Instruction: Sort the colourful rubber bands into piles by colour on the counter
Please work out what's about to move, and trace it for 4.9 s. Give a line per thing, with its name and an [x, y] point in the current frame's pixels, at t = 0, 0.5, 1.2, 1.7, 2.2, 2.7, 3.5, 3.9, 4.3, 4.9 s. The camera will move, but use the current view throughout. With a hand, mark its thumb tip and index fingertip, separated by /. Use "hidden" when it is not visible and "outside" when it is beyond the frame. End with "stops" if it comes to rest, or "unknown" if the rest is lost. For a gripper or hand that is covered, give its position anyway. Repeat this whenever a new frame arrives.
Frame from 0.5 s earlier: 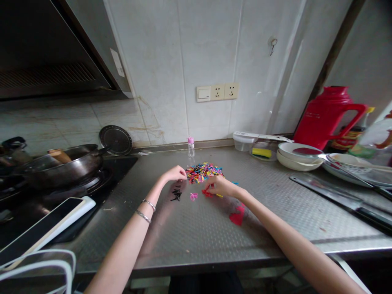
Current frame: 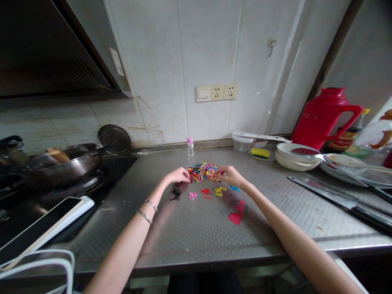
red rubber band: [190, 180] [189, 179] [205, 189] hidden hidden hidden hidden hidden hidden hidden
left hand: [190, 182]/[189, 182] [188, 180]/[188, 182] [203, 189]/[204, 190] [194, 171]/[193, 174] [186, 166]/[187, 169] [187, 167]/[187, 171] [193, 182]/[197, 178] [197, 180]/[198, 179] stops

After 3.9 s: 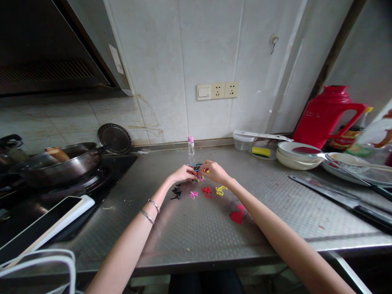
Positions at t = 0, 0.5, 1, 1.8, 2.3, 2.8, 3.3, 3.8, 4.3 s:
black rubber band: [198, 174] [198, 173] [198, 173] [189, 173] [174, 189] hidden hidden hidden hidden
red rubber band: hidden hidden [201, 171] [212, 169] [207, 186] hidden hidden hidden hidden
left hand: [198, 179]/[199, 178] [200, 179]/[199, 179] [200, 177]/[199, 178] [189, 176]/[186, 178] [175, 192]/[170, 190] [177, 185]/[171, 186] [191, 173]/[191, 175] stops
right hand: [201, 172]/[201, 173] [202, 172]/[201, 173] [202, 172]/[201, 174] [208, 172]/[207, 174] [210, 185]/[208, 187] [212, 175]/[210, 178] [223, 166]/[221, 167] [226, 175]/[224, 176] [223, 176]/[223, 177]

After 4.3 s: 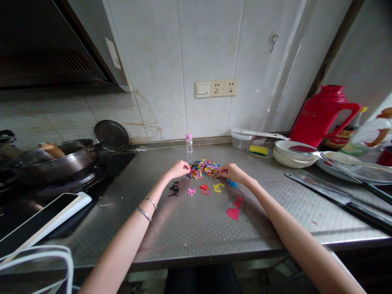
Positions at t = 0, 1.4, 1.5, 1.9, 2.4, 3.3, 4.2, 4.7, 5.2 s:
red rubber band: [218, 172] [211, 170] [210, 170] [211, 169] [204, 186] hidden hidden hidden hidden
blue rubber band: hidden [208, 171] [208, 171] [203, 167] [201, 166] [210, 170] [231, 174] hidden hidden
left hand: [190, 171]/[190, 173] [209, 173]/[209, 173] [209, 173]/[209, 173] [204, 169]/[203, 169] [202, 168]/[201, 168] [211, 175]/[211, 175] [193, 166]/[194, 167] [189, 173]/[190, 174] [188, 173]/[189, 173]
right hand: [221, 174]/[220, 175] [212, 170]/[210, 171] [212, 170]/[210, 170] [211, 171]/[210, 172] [208, 186]/[206, 186] [212, 172]/[211, 173] [233, 174]/[231, 175] [221, 174]/[217, 173] [219, 174]/[215, 174]

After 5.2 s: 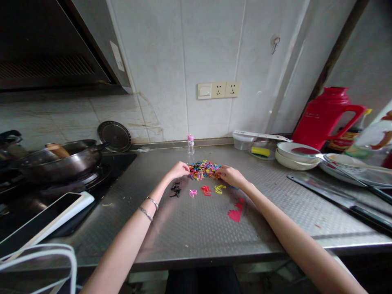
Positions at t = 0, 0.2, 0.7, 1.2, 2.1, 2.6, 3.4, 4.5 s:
red rubber band: hidden [216, 172] [218, 171] [206, 185] hidden hidden hidden hidden
red rubber band: hidden hidden hidden hidden hidden hidden [189, 173] [204, 185]
left hand: [189, 174]/[190, 174] [189, 173]/[190, 174] [190, 172]/[190, 174] [190, 175]/[191, 174] [189, 173]/[190, 175] [190, 174]/[191, 176] [188, 174]/[189, 176] [204, 185]/[203, 186]
right hand: [220, 175]/[216, 175] [220, 175]/[218, 176] [219, 174]/[218, 174] [209, 185]/[205, 186] [218, 176]/[215, 177] stops

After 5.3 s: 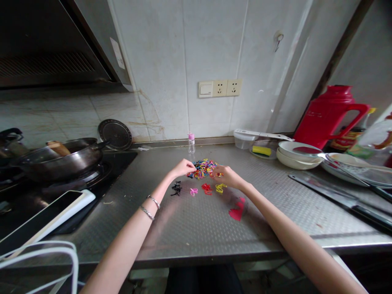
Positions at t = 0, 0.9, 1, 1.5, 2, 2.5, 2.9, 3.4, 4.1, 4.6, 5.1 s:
red rubber band: hidden hidden hidden hidden hidden hidden hidden [189, 172] [191, 166] [205, 186] hidden
left hand: [197, 170]/[196, 173] [195, 172]/[196, 171] [196, 172]/[197, 172] [195, 169]/[194, 171] [193, 165]/[193, 167] [192, 172]/[194, 170] [191, 172]/[192, 172] [191, 171]/[190, 173] [192, 167]/[192, 167] [205, 187]/[204, 187] [203, 179]/[202, 180]
right hand: [214, 178]/[212, 179] [212, 182]/[208, 182] [213, 180]/[209, 181] [216, 178]/[212, 180] [217, 177]/[212, 178] [217, 177]/[212, 178] [217, 177]/[212, 178] [218, 177]/[212, 177] [218, 175]/[214, 176] [227, 170]/[224, 171] [225, 175]/[226, 176]

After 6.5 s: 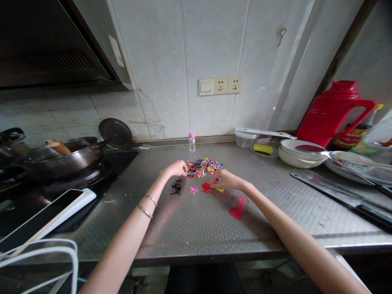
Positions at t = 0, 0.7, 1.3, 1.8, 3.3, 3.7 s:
red rubber band: hidden [188, 174] [201, 176] [206, 185] hidden hidden
black rubber band: hidden hidden hidden [221, 174] [180, 185] hidden
left hand: [186, 176]/[188, 176] [187, 175]/[187, 176] [200, 178]/[200, 178] [206, 186]/[205, 186] [190, 165]/[189, 166] [189, 168]/[188, 168]
right hand: [213, 186]/[212, 188] [216, 181]/[215, 182] [219, 174]/[216, 175] [224, 175]/[221, 175] [184, 185]/[181, 187] unknown

